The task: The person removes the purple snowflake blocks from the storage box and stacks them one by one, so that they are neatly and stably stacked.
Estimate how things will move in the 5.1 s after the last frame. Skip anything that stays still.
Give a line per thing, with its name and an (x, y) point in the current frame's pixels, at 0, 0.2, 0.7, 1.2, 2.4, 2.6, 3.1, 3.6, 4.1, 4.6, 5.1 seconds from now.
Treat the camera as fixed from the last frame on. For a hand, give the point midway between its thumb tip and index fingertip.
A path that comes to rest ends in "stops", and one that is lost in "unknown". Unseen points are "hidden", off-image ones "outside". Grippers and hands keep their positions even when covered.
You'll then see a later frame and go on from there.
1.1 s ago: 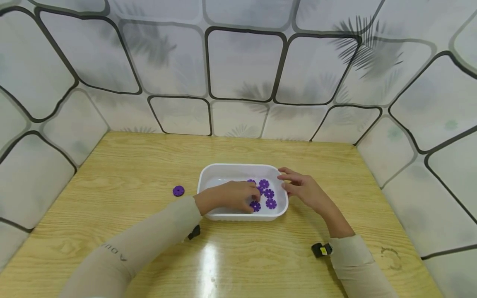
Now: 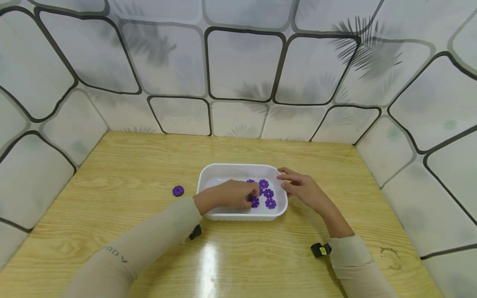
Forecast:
purple snowflake block: (255, 203) (255, 201) (255, 192) (252, 188) (202, 176) (186, 178) (177, 185) (177, 189) stops
left hand: (254, 202) (255, 199) (256, 191) (253, 186) (206, 178) (191, 178) (180, 185) (180, 188) (180, 189) (183, 177) (228, 174)

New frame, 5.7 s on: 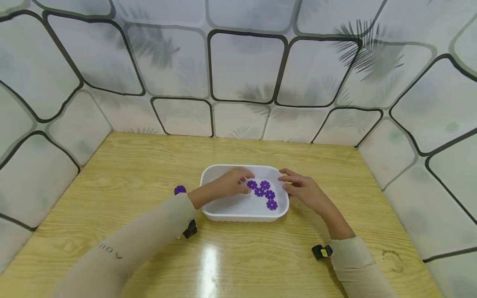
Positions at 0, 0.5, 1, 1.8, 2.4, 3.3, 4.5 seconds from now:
left hand: (253, 184) (254, 189) (253, 191) (250, 193) (250, 194) (252, 185) (251, 181)

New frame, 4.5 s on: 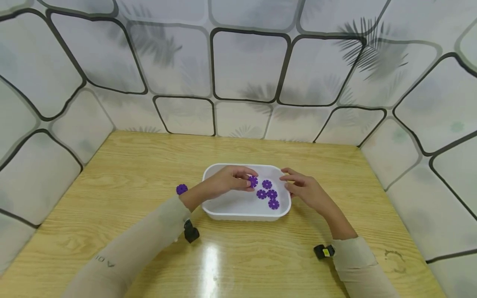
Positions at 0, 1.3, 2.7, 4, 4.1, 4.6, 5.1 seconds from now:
purple snowflake block: (252, 181) (220, 172) (180, 186) stops
left hand: (253, 180) (224, 174) (183, 186) (189, 176) (193, 173) (234, 176) (256, 185)

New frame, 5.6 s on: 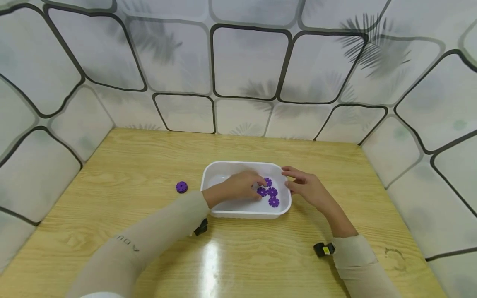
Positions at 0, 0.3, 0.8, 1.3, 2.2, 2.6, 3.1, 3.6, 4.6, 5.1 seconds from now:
purple snowflake block: (262, 191) (261, 191) (261, 193) (261, 192) (261, 180) (253, 180) (217, 176) (187, 176) (181, 185) (182, 185)
left hand: (264, 193) (264, 194) (264, 195) (264, 195) (265, 183) (256, 182) (221, 178) (190, 176) (183, 184) (195, 171)

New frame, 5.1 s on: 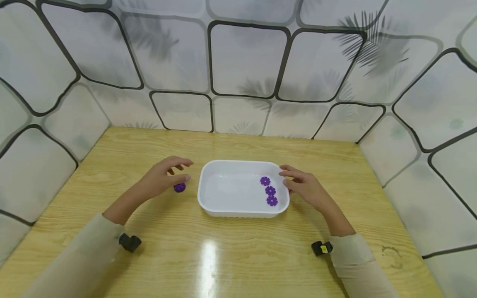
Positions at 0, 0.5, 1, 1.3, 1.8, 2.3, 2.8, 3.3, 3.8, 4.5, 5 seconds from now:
purple snowflake block: (265, 180) (265, 180) (265, 180) (265, 181) (263, 184) (260, 190) (261, 191) (259, 190) (258, 178) (210, 168) (177, 172)
left hand: (192, 170) (246, 179) (264, 179) (265, 183) (264, 186) (263, 192) (264, 193) (263, 193) (261, 181) (214, 170) (182, 173)

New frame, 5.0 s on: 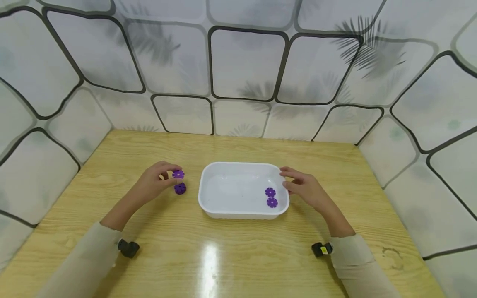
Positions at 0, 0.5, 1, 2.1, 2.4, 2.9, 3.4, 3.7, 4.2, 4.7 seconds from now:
purple snowflake block: (178, 174) (179, 182) stops
left hand: (182, 175) (182, 182) (182, 186) (210, 175) (242, 180) (266, 192) stops

